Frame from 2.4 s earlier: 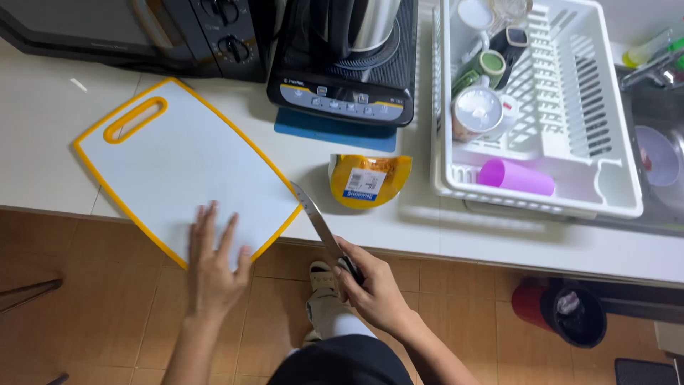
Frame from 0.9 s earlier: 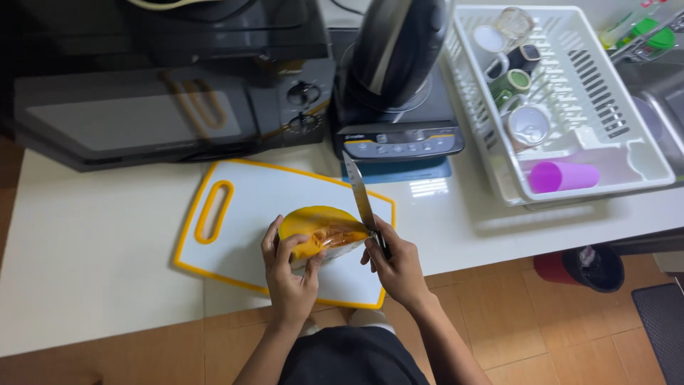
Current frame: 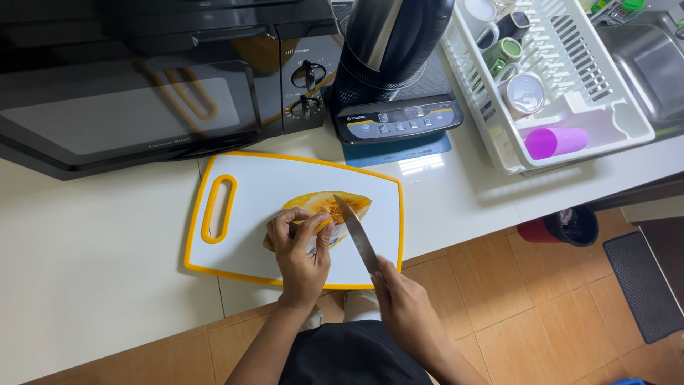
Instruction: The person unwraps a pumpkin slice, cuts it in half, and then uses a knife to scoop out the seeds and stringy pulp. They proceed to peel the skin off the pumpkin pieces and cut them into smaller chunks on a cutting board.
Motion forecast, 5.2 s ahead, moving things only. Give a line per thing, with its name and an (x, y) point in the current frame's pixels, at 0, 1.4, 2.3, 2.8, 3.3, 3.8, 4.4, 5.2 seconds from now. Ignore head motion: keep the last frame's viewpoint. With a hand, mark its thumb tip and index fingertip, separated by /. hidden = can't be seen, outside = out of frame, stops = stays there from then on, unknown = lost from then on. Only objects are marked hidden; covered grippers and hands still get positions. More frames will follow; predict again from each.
kitchen knife: (362, 244) (376, 207) stops
pumpkin slice: (324, 214) (333, 198) (325, 235) (330, 227) (332, 233) (331, 223) (326, 202) (327, 214)
clear plastic wrap with label: (329, 225) (331, 187) (328, 244) (329, 231) (334, 236) (332, 228) (330, 203) (337, 216)
left hand: (334, 226)/(327, 217) (336, 220)/(328, 212) (329, 239)/(318, 235) (330, 242)/(316, 240) (325, 234)/(321, 231) (312, 215)/(312, 232) (315, 212)/(311, 214) (311, 209)/(311, 201)
right hand: (375, 279)/(377, 258) (334, 204)/(321, 194) (326, 231)/(328, 210) (324, 231)/(322, 227) (329, 247)/(330, 220) (314, 262)/(325, 242) (331, 239)/(320, 220) (329, 255)/(348, 258)

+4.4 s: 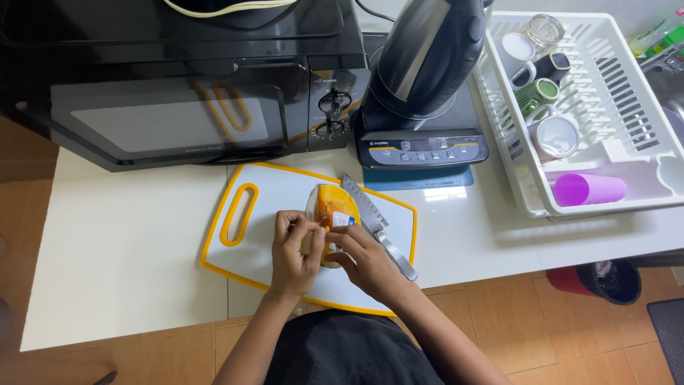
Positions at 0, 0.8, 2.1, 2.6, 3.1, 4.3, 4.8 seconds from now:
pumpkin slice: (332, 221) (334, 232) (342, 220) (342, 224) (333, 231) (284, 226) (302, 249)
clear plastic wrap with label: (337, 222) (344, 235) (357, 226) (363, 232) (360, 241) (349, 217) (377, 199)
left hand: (321, 230)/(318, 231) (319, 226)/(321, 217) (341, 230)/(311, 218) (331, 240)/(298, 213) (321, 228)/(312, 218) (243, 223)/(286, 198) (265, 238)/(312, 203)
right hand: (334, 258)/(325, 238) (332, 273)/(350, 278) (352, 244)/(377, 230) (358, 241)/(349, 258) (357, 256)/(353, 271) (395, 217)/(387, 226) (431, 176)/(421, 167)

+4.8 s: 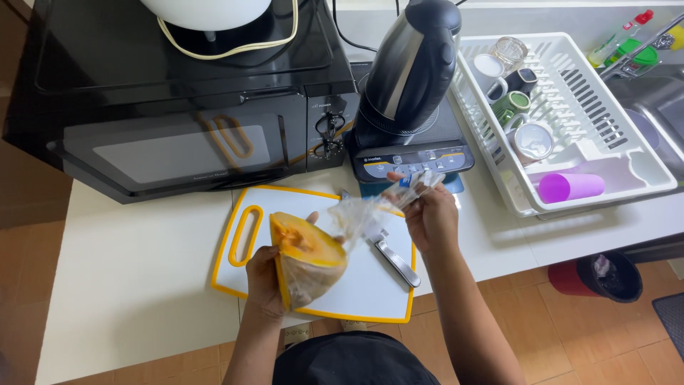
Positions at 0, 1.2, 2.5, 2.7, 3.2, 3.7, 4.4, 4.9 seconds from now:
kitchen knife: (379, 242) (379, 242) (379, 242) (375, 228) (381, 239) (356, 255) (371, 223) (332, 251)
pumpkin slice: (308, 258) (305, 249) (315, 242) (319, 241) (311, 242) stops
clear plastic wrap with label: (374, 209) (433, 201) (442, 224) (448, 228) stops
left hand: (274, 248)/(314, 215) (285, 248)/(302, 210) (310, 256)/(284, 223) (318, 254)/(288, 219) (291, 228)/(285, 210) (287, 198)/(292, 203) (272, 204)/(286, 206) (278, 202)/(292, 206)
right hand: (421, 182)/(411, 175) (528, 202)/(522, 197) (411, 238)/(415, 225) (375, 262)/(385, 239) (389, 258)/(395, 269) (374, 286)/(382, 282) (374, 261)/(379, 259) (353, 288)/(358, 275)

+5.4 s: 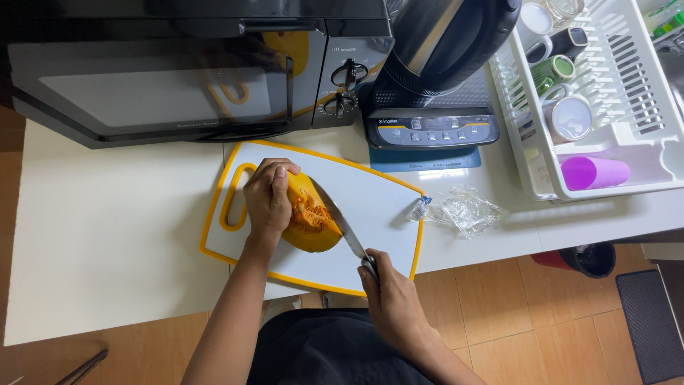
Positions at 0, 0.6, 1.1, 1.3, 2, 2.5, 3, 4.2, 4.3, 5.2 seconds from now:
kitchen knife: (351, 237) (350, 246) (346, 232) (345, 232) (351, 240) (347, 240) (354, 226) (380, 245) (375, 241) (356, 227)
pumpkin slice: (310, 216) (307, 210) (312, 209) (312, 211) (319, 215) (308, 205) (311, 198) (325, 206) (324, 206) (317, 204)
left hand: (279, 167)/(294, 175) (275, 159)/(293, 168) (282, 160)/(299, 168) (282, 160)/(300, 167) (292, 163)/(309, 169) (274, 147)/(300, 170) (276, 144)/(299, 162) (335, 181)/(319, 160) (331, 175)/(317, 162) (302, 149)/(303, 159)
right hand: (363, 270)/(369, 255) (363, 283)/(372, 273) (356, 266)/(369, 264) (352, 267)/(365, 261) (359, 277)/(373, 277) (367, 282)/(379, 276) (375, 267)/(390, 265) (392, 280)/(391, 246) (382, 271)/(384, 245) (365, 255)/(374, 252)

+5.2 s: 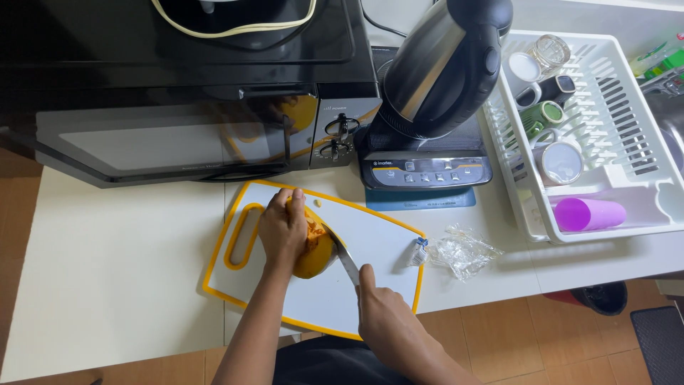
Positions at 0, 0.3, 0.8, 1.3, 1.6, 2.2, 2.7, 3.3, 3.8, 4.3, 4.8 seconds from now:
kitchen knife: (349, 266) (342, 260) (338, 254) (339, 256) (343, 261) (348, 259) (385, 274) (333, 260) (325, 253) (328, 253) (339, 289)
pumpkin slice: (312, 243) (320, 248) (317, 240) (318, 239) (320, 240) (324, 249) (322, 254) (321, 247) (313, 241) (315, 245) (319, 252)
left hand: (298, 191)/(300, 198) (312, 198)/(306, 202) (299, 191)/(305, 200) (302, 193)/(295, 194) (301, 194)/(298, 198) (306, 219)/(299, 219) (314, 246)/(289, 237) (314, 261)/(294, 247) (301, 249)/(297, 238) (312, 251)/(300, 249) (309, 254)/(304, 248)
right hand: (358, 295)/(367, 291) (351, 284)/(358, 273) (342, 279)/(351, 278) (342, 275)/(350, 266) (349, 280)/(359, 278) (374, 285)/(372, 275) (377, 308)/(385, 279) (335, 294)/(348, 293) (337, 293)/(342, 285) (330, 286)/(340, 283) (347, 319)/(360, 317)

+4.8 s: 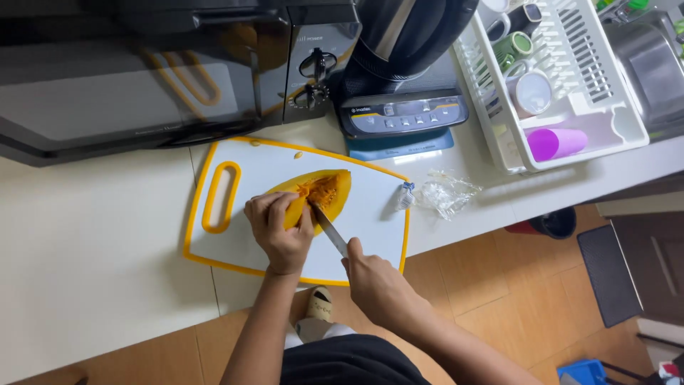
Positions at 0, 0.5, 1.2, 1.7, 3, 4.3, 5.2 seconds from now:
kitchen knife: (335, 236) (333, 223) (333, 199) (321, 181) (305, 183) (313, 203) (335, 226)
pumpkin slice: (311, 198) (316, 187) (302, 177) (301, 177) (298, 186) (303, 182) (312, 194)
left hand: (300, 202)/(294, 194) (306, 192)/(298, 188) (266, 153)/(254, 151) (277, 183)/(281, 180) (291, 183)/(292, 187) (293, 177)/(294, 183) (287, 182)/(291, 189)
right hand: (345, 264)/(358, 261) (340, 250)/(352, 247) (345, 235)/(361, 235) (336, 214)/(352, 212) (329, 222)/(331, 204) (333, 224)/(335, 210) (343, 250)/(354, 245)

